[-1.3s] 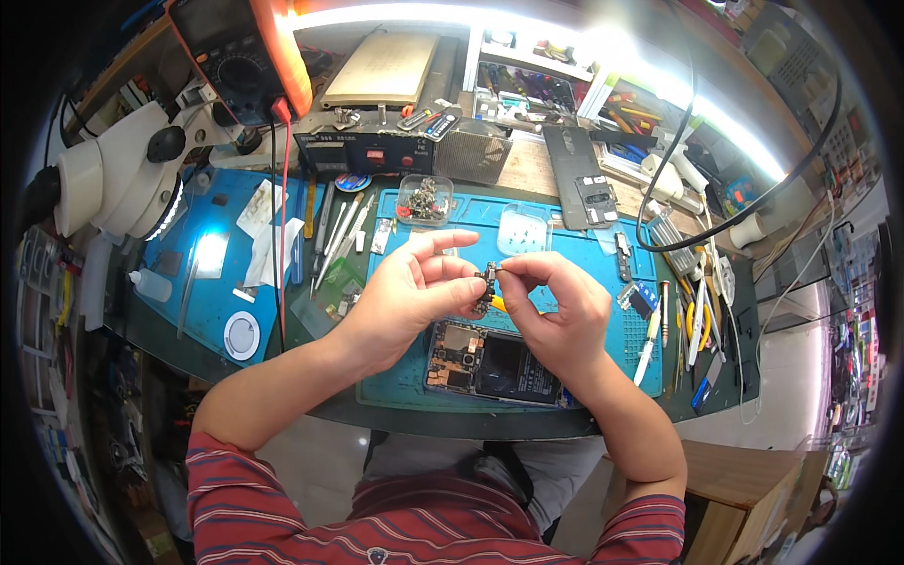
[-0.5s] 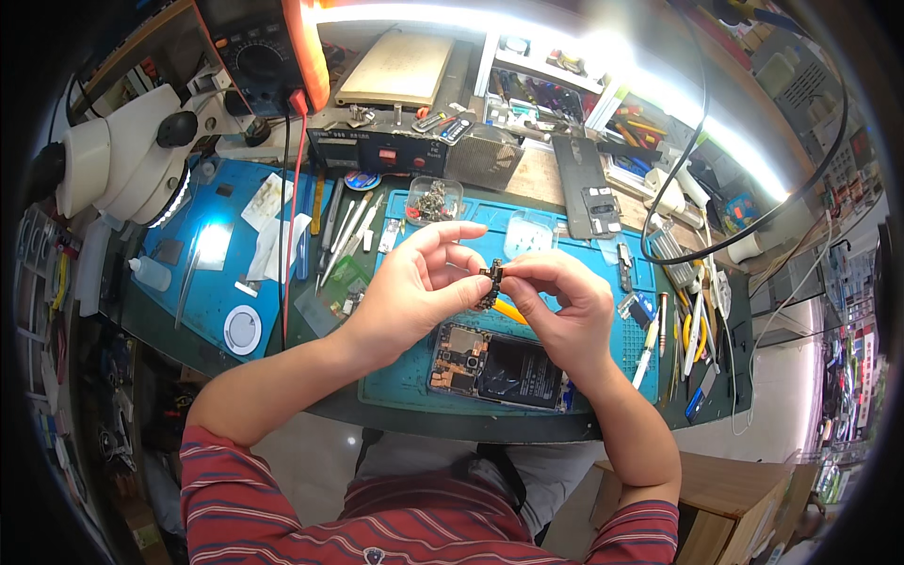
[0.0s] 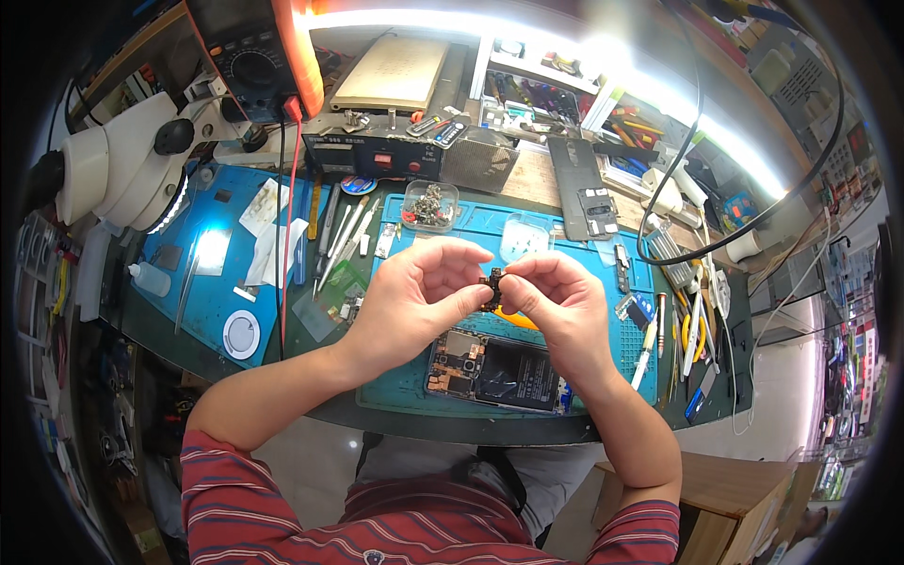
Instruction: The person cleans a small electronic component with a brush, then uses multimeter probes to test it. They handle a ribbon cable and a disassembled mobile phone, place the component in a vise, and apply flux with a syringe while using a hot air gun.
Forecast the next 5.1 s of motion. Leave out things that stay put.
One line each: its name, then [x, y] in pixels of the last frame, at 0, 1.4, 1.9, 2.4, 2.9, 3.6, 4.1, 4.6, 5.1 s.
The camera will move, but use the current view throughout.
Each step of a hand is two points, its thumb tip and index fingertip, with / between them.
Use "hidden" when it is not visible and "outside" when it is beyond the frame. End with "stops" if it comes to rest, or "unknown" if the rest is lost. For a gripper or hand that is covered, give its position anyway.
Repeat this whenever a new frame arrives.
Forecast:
left hand: [481, 297]/[486, 261] [480, 288]/[486, 280] [484, 293]/[489, 281] [481, 293]/[488, 283] [483, 292]/[487, 278] [480, 291]/[486, 273] [475, 288]/[489, 267] [474, 287]/[481, 266] [480, 287]/[491, 274]
right hand: [508, 285]/[506, 272] [511, 282]/[503, 267] [511, 277]/[510, 252] [508, 282]/[506, 256] [501, 288]/[503, 260] [504, 283]/[501, 269] [502, 283]/[507, 266] [506, 279]/[502, 259] [509, 281]/[509, 269]

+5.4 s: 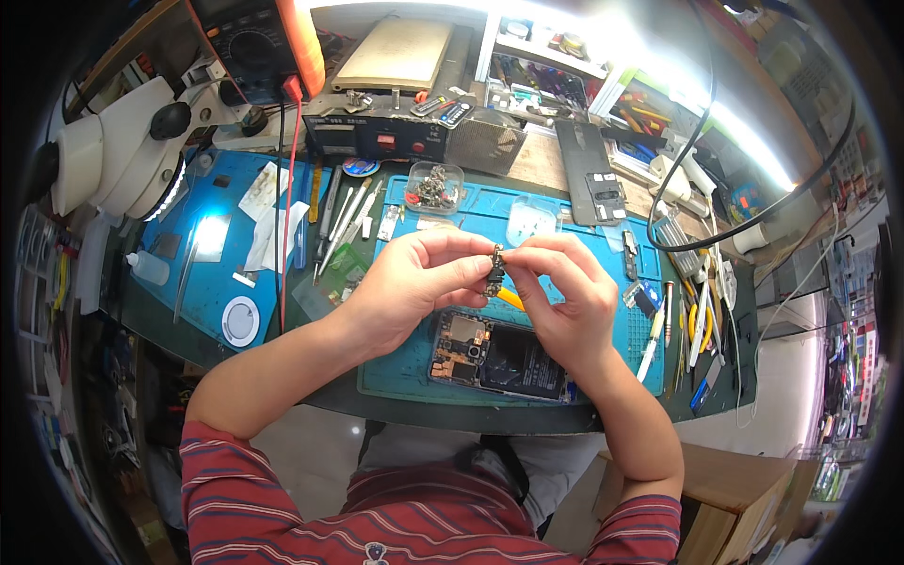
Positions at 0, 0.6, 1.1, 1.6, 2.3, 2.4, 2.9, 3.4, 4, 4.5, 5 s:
right hand: [513, 267]/[511, 256] [509, 273]/[510, 254] [510, 269]/[510, 251] [504, 273]/[513, 247] [500, 280]/[507, 259] [505, 277]/[509, 256] [519, 275]/[517, 240] [520, 272]/[522, 234] [521, 266]/[527, 218] [518, 265]/[514, 240] [515, 270]/[510, 257]

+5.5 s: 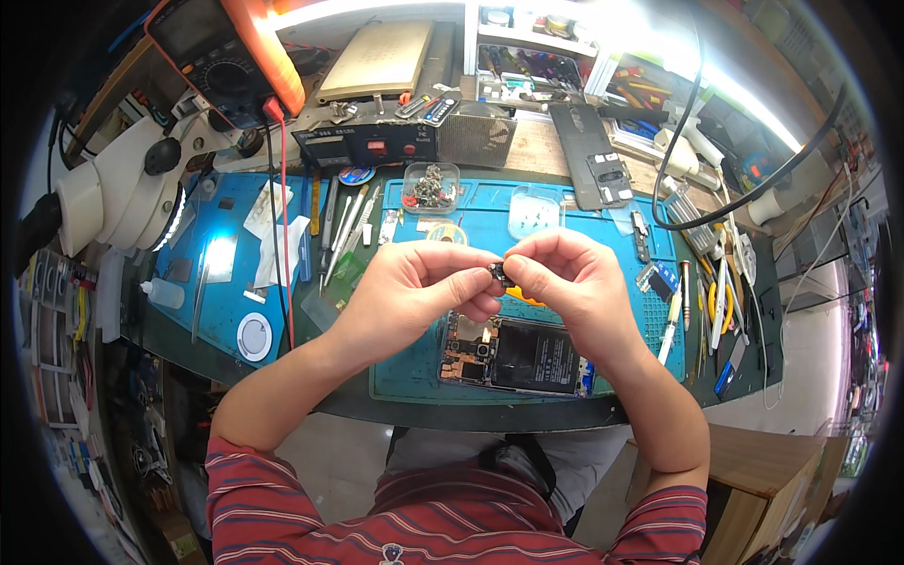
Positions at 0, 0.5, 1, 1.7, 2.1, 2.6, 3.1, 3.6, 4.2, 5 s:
small black circuit board: [500, 273] [503, 276] [496, 269] [498, 278] [501, 283] [499, 283] [493, 277] [501, 287] [480, 255] hidden
left hand: [483, 275]/[501, 265] [482, 278]/[498, 271] [478, 274]/[495, 261] [479, 283]/[498, 272] [480, 284]/[497, 273] [481, 277]/[498, 276] [476, 273]/[493, 265] [485, 290]/[482, 268] [478, 247]/[487, 230] [442, 286]/[445, 274]
right hand: [511, 267]/[506, 259] [519, 264]/[507, 262] [504, 282]/[512, 263] [509, 282]/[517, 275] [514, 278]/[521, 272] [509, 275]/[515, 269] [507, 278]/[513, 268] [524, 254]/[531, 255] [604, 252]/[600, 245] [727, 289]/[727, 289]

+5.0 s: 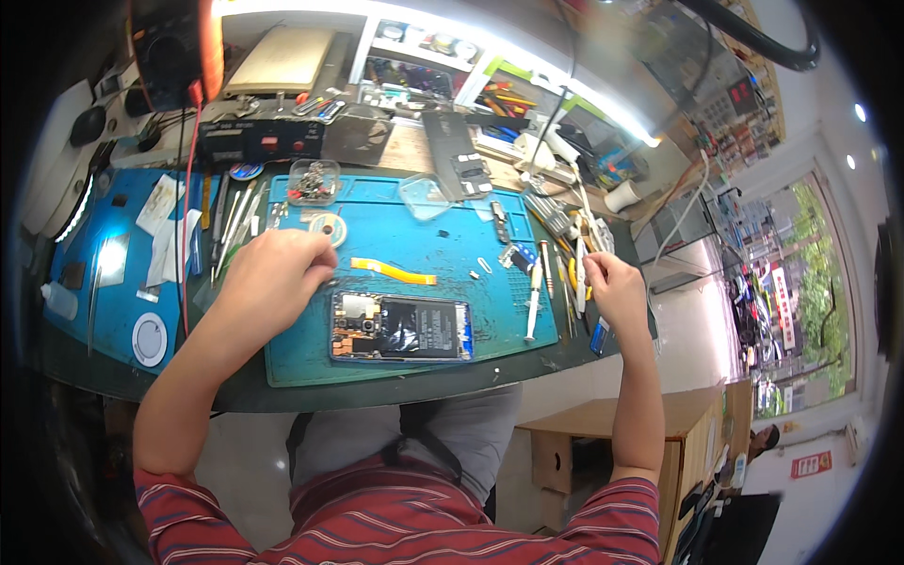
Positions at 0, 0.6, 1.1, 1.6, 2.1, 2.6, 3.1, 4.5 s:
metal precision screwdriver: [548, 275] [569, 250] [496, 251] [488, 255] [483, 217] [488, 188] [490, 219] [485, 212]
left hand: [323, 274]/[324, 263] [370, 373]/[382, 292] [391, 361]/[406, 290] [385, 272]/[387, 255] [403, 202]/[402, 193] [437, 210]/[434, 202] [408, 227]/[407, 221] [421, 203]/[421, 195]
right hand: [586, 261]/[587, 262] [562, 247]/[564, 241] [494, 250]/[501, 226] [489, 253]/[494, 228] [484, 215]/[491, 193] [488, 186]/[498, 167] [489, 212]/[497, 190] [485, 205]/[493, 187]

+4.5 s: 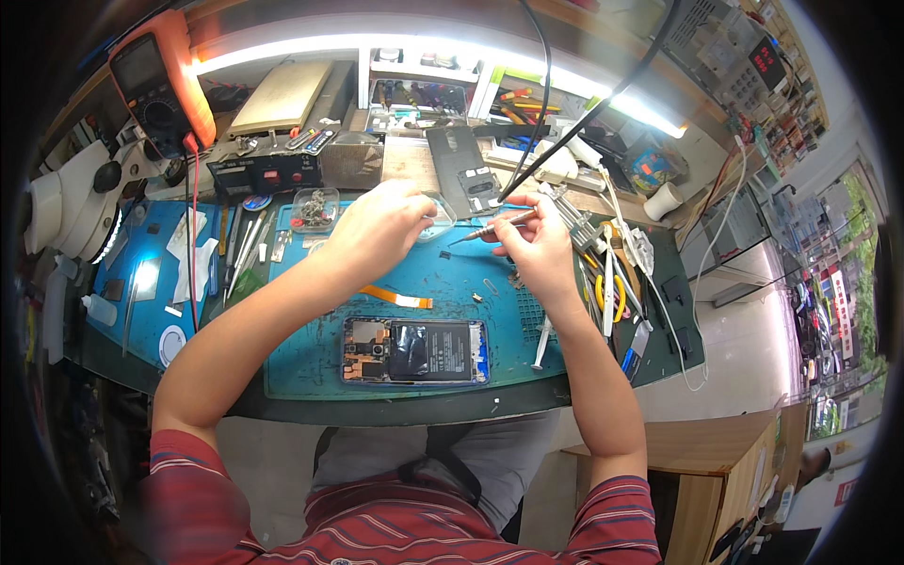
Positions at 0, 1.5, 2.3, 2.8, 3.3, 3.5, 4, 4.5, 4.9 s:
small black circuit board: [319, 309] [319, 309] [319, 309] [319, 309] [319, 309] [319, 309] [317, 314] [337, 324] [331, 320]
metal precision screwdriver: [492, 229] [516, 225] [486, 263] [503, 231] [596, 271] hidden hidden hidden hidden
disassembled mobile phone: [415, 352] [415, 352] [415, 352] [415, 352] [415, 352] [415, 352] [414, 355] [582, 247] [562, 242]
left hand: [425, 223]/[425, 216] [442, 234]/[446, 224] [429, 210]/[429, 198] [445, 261]/[441, 251] [339, 277]/[352, 250] [306, 323]/[311, 281] [317, 321]/[324, 284] [329, 327]/[346, 299] [317, 322]/[330, 293]
right hand: [495, 222]/[506, 201] [522, 215]/[530, 196] [493, 248]/[488, 221] [518, 218]/[527, 189] [590, 279]/[599, 250] [529, 323]/[539, 276] [445, 392]/[431, 313] [568, 278]/[607, 234] [553, 269]/[595, 232]

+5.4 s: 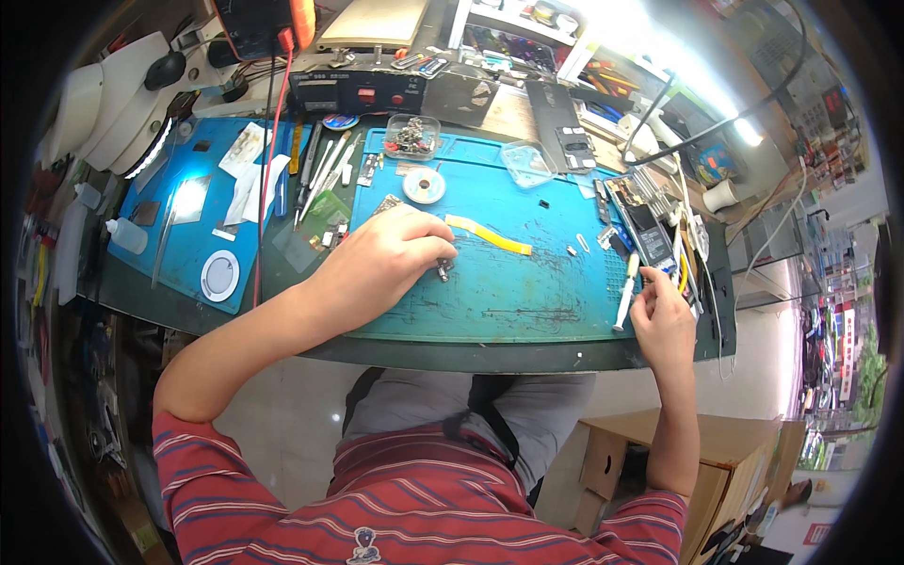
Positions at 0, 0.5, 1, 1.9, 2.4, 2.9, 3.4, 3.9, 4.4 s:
small black circuit board: [442, 266] [446, 258] [422, 266] [380, 282] [377, 280] [380, 276] [390, 274] [439, 290] hidden
silver metal vise: [643, 188] [643, 188] [643, 188] [643, 188] [643, 188] [649, 188] [687, 237] [486, 299] [490, 295]
left hand: [433, 270]/[449, 256] outside/[509, 551] [327, 325]/[330, 288] [371, 284]/[379, 257] [368, 282]/[378, 247] [373, 277]/[381, 242] [379, 271]/[386, 248] [430, 282]/[437, 256] [486, 308]/[507, 249]
right hand: [642, 294]/[644, 276] [518, 281]/[521, 261] [451, 268]/[446, 252] [740, 184]/[745, 176] [737, 192]/[742, 183] [642, 198]/[660, 180] [687, 253]/[697, 227] [490, 334]/[498, 253] [527, 322]/[543, 259]

